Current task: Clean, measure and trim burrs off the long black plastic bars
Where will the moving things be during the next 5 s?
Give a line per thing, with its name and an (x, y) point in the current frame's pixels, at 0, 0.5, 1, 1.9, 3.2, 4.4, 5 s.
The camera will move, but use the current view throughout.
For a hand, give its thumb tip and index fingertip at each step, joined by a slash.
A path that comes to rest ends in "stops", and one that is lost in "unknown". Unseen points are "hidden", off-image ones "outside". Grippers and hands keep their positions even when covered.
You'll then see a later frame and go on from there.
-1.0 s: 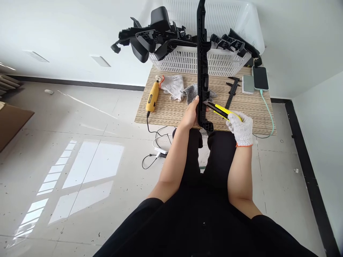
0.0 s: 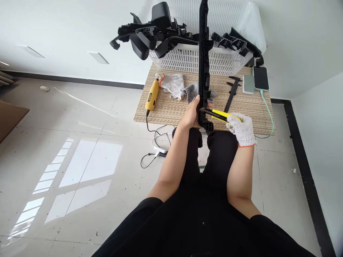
long black plastic bar: (204, 66) (205, 67) (211, 69) (203, 81) stops
yellow and black utility knife: (220, 115) (219, 117) (223, 114) (224, 114) (219, 102) (218, 105) (218, 108)
left hand: (198, 94)/(210, 97) (198, 94)/(210, 97) (204, 96)/(210, 101) (202, 96)/(208, 98) (198, 95)/(202, 97) stops
right hand: (227, 116)/(225, 116) (226, 117)/(224, 116) (231, 115)/(231, 117) (233, 115)/(233, 117) (225, 104)/(225, 106) (224, 106)/(225, 109) (224, 108)/(224, 108)

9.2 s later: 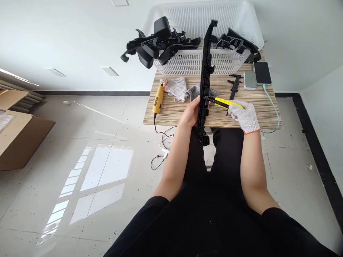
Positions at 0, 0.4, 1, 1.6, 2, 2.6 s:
long black plastic bar: (205, 83) (204, 83) (199, 86) (198, 97) (202, 101) (200, 100)
yellow and black utility knife: (222, 103) (220, 107) (224, 105) (224, 105) (219, 112) (219, 109)

